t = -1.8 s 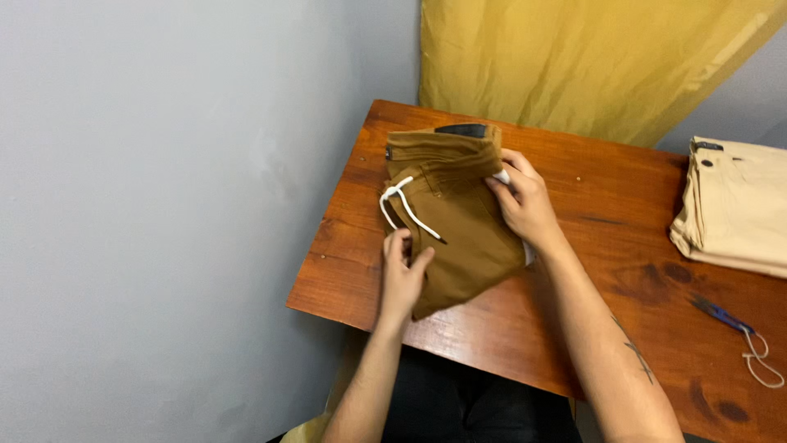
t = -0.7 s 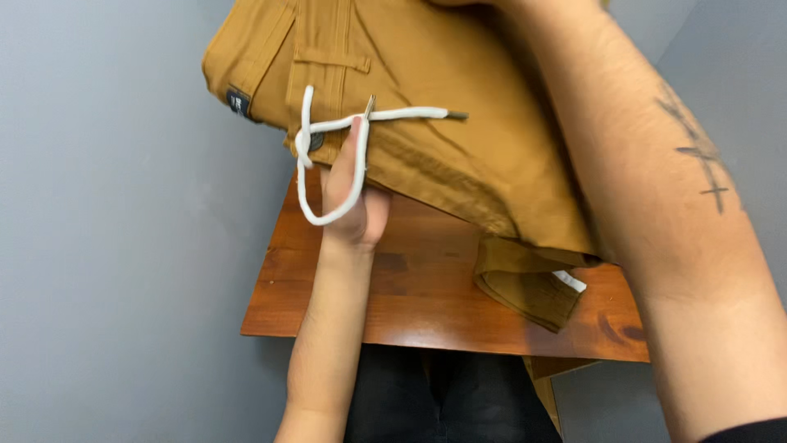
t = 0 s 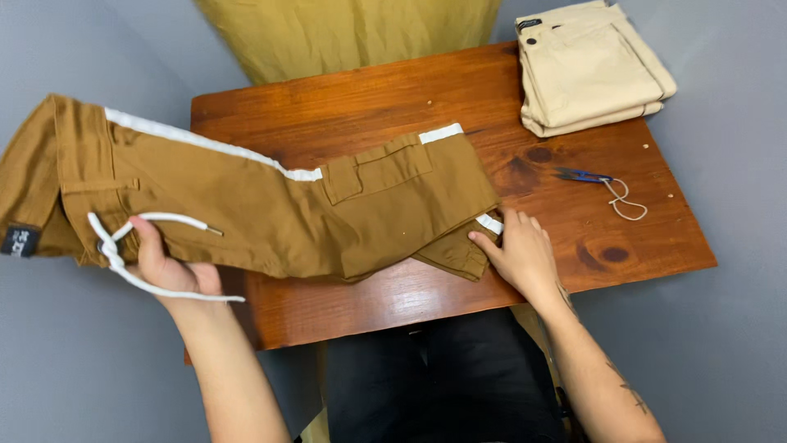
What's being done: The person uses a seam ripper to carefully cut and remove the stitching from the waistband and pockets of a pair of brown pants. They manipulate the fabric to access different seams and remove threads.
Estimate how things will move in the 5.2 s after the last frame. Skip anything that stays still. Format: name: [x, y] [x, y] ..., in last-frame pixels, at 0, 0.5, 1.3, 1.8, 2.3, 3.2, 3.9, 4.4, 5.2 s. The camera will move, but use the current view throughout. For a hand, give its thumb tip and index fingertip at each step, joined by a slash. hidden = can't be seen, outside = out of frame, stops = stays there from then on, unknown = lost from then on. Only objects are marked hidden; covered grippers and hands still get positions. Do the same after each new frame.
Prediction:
brown pants with white side stripes: [307, 215] [321, 190] [352, 268] [380, 271] [337, 250] [379, 251] [362, 268] [394, 267] [392, 266]
left hand: [141, 218]/[114, 212] [12, 125]/[48, 71] [190, 148]/[182, 144] [305, 271]/[299, 259] [162, 292]/[117, 231] [182, 281]/[185, 252] [243, 301]/[221, 279] [209, 266]/[204, 266] [278, 258]/[272, 271]
right hand: [475, 239]/[501, 224] [520, 251]/[548, 207] [641, 299]/[660, 298] [421, 226]/[418, 156] [267, 136]/[254, 87] [254, 270]/[242, 246] [245, 301]/[248, 282] [304, 254]/[299, 260] [298, 255]/[293, 215]

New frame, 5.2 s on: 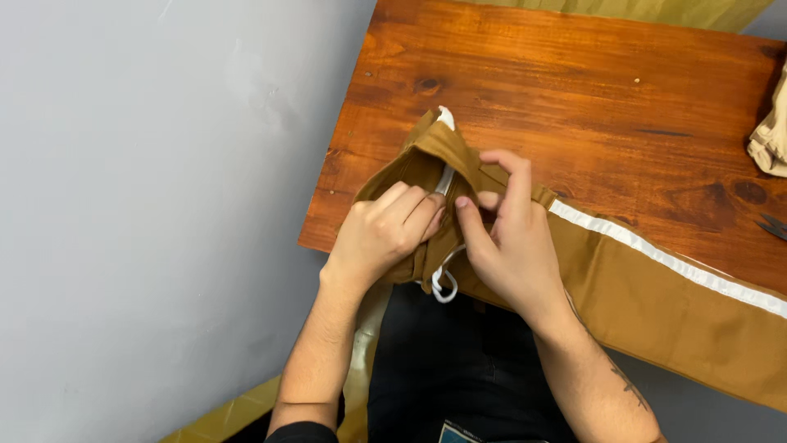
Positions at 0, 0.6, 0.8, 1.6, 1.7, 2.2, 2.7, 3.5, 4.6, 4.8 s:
brown pants with white side stripes: [566, 265] [573, 253] [579, 259] [580, 263] [579, 265] [548, 249] [526, 255] [563, 251] [546, 272] [542, 273]
blue thread snips with cord: [776, 229] [776, 229] [776, 229] [776, 229] [776, 229] [776, 229] [776, 229] [749, 215] [575, 240] [565, 240]
left hand: [443, 206]/[428, 215] [448, 210]/[451, 199] [453, 214]/[454, 207] [435, 209]/[436, 205] [407, 211]/[409, 207] [448, 235]/[427, 209] [425, 244]/[410, 243] [515, 227]/[526, 212] [540, 221]/[541, 215] [532, 224]/[534, 222]
right hand: [466, 211]/[480, 169] [472, 199]/[487, 163] [478, 202]/[496, 167] [468, 204]/[505, 172] [470, 201]/[502, 174] [456, 215]/[463, 187] [786, 256]/outside [758, 243]/[742, 241] [570, 257]/[586, 229] [574, 263]/[576, 247]

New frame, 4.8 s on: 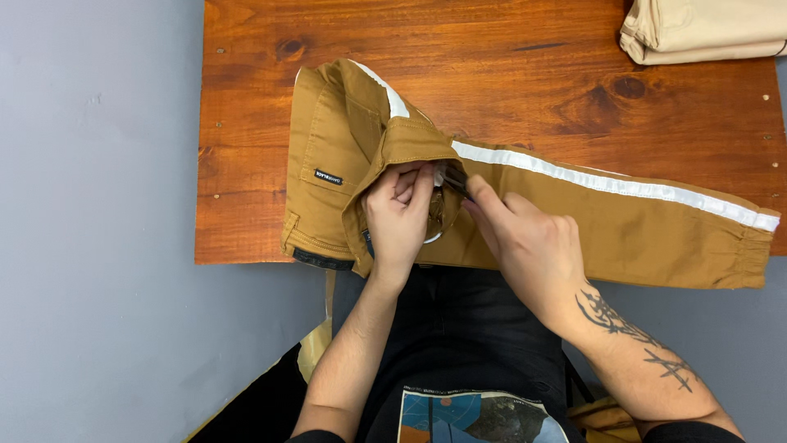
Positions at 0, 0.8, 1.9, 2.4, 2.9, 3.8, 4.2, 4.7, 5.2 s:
brown pants with white side stripes: [453, 221] [452, 227] [468, 209] [463, 226] [452, 201] [456, 216] [448, 222] [457, 202] [457, 202]
blue thread snips with cord: [457, 183] [420, 186] [558, 124] stops
left hand: [430, 173]/[432, 170] [423, 188]/[419, 183] [366, 200]/[361, 176] [400, 204]/[395, 178] [413, 207]/[407, 189] [404, 202]/[407, 185] [408, 195]/[410, 180] [351, 235]/[354, 245] [212, 149]/[223, 147]
right hand: [474, 205]/[473, 187] [452, 197]/[445, 186] [553, 140]/[577, 131] [428, 190]/[423, 176] [420, 210]/[421, 179] [429, 191]/[421, 180] [425, 177]/[422, 178] [502, 78]/[498, 92] [240, 110]/[249, 122]

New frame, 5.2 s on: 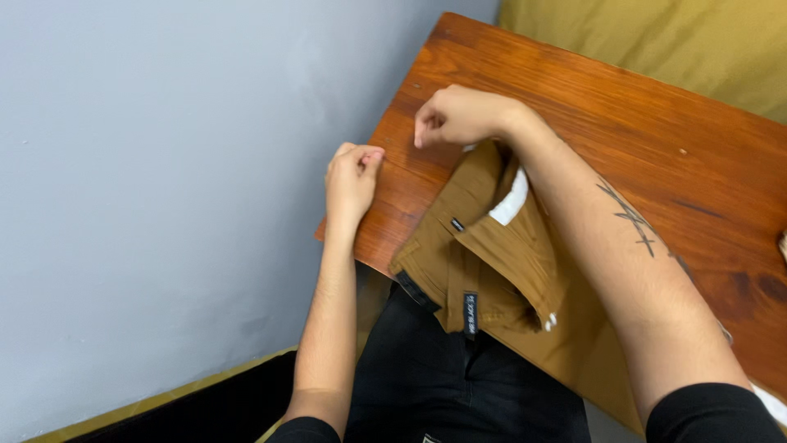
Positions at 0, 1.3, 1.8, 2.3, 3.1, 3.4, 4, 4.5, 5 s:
brown pants with white side stripes: [559, 302] [563, 311] [577, 324] [579, 334] [582, 334] [583, 328] [594, 335] [588, 312] [555, 316]
left hand: [379, 159]/[385, 161] [523, 224]/[538, 212] [516, 262]/[539, 239] [510, 239]/[533, 226] [497, 233]/[508, 218] [533, 286]/[531, 253] [598, 248]/[595, 228] [543, 196]/[557, 96] [555, 232]/[557, 239]
right hand: [425, 145]/[425, 156] [581, 212]/[561, 221] [594, 255]/[588, 239] [622, 242]/[621, 235] [625, 280]/[615, 272] [637, 271]/[615, 269] [647, 293]/[651, 279] [628, 179]/[624, 210] [597, 278]/[597, 273]

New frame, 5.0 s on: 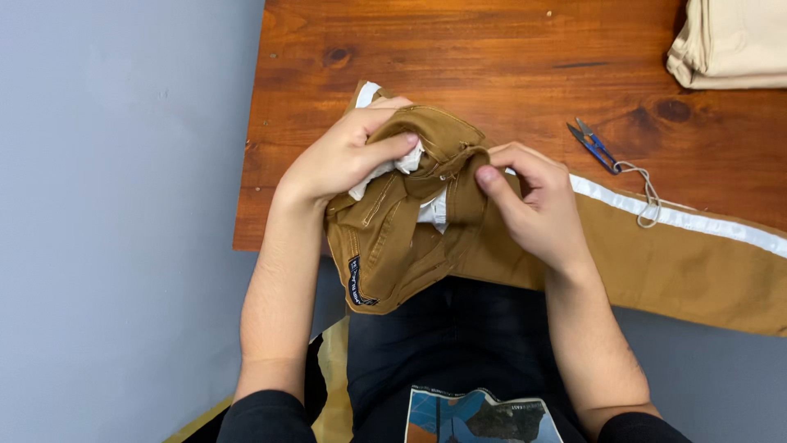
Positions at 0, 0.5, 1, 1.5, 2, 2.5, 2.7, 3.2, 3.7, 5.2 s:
brown pants with white side stripes: [486, 228] [486, 234] [521, 229] [517, 209] [513, 215] [511, 222] [510, 223] [512, 225] [506, 226] [514, 225]
blue thread snips with cord: [595, 146] [595, 146] [602, 140] [583, 166] [547, 184] [524, 187] [511, 191] [501, 192] [495, 195] [524, 198]
left hand: [417, 150]/[427, 156] [461, 200]/[432, 155] [487, 190]/[482, 165] [487, 193]/[492, 153] [477, 174]/[479, 172] [465, 180]/[456, 181] [465, 182]/[453, 185] [470, 200]/[459, 204] [468, 207]/[459, 212] [476, 183]/[470, 183]
right hand: [482, 177]/[482, 172] [491, 184]/[486, 195] [610, 159]/[638, 152] [598, 178]/[572, 185] [549, 199]/[550, 180] [521, 205]/[525, 183] [512, 205]/[513, 186] [514, 202]/[503, 188] [516, 198]/[502, 192] [522, 210]/[526, 191]

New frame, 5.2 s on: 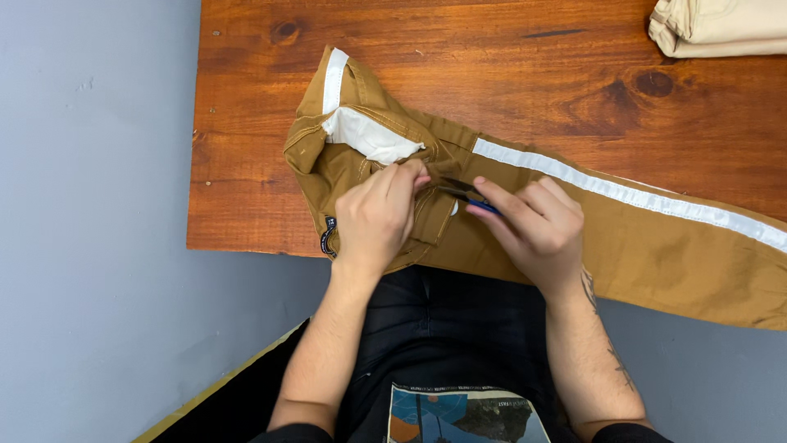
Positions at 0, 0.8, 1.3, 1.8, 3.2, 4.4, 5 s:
blue thread snips with cord: [472, 197] [481, 187] [483, 190] [463, 186] [450, 187] [437, 191] [531, 199]
left hand: [425, 179]/[421, 179] [432, 183]/[430, 179] [427, 174]/[428, 171] [419, 198]/[418, 200] [421, 198]/[420, 197] [421, 203]/[419, 201] [291, 92]/[277, 77]
right hand: [477, 207]/[478, 187] [492, 192]/[487, 178] [497, 192]/[486, 178] [481, 190]/[466, 180] [468, 190]/[452, 185] [455, 194]/[450, 195] [518, 213]/[541, 186]

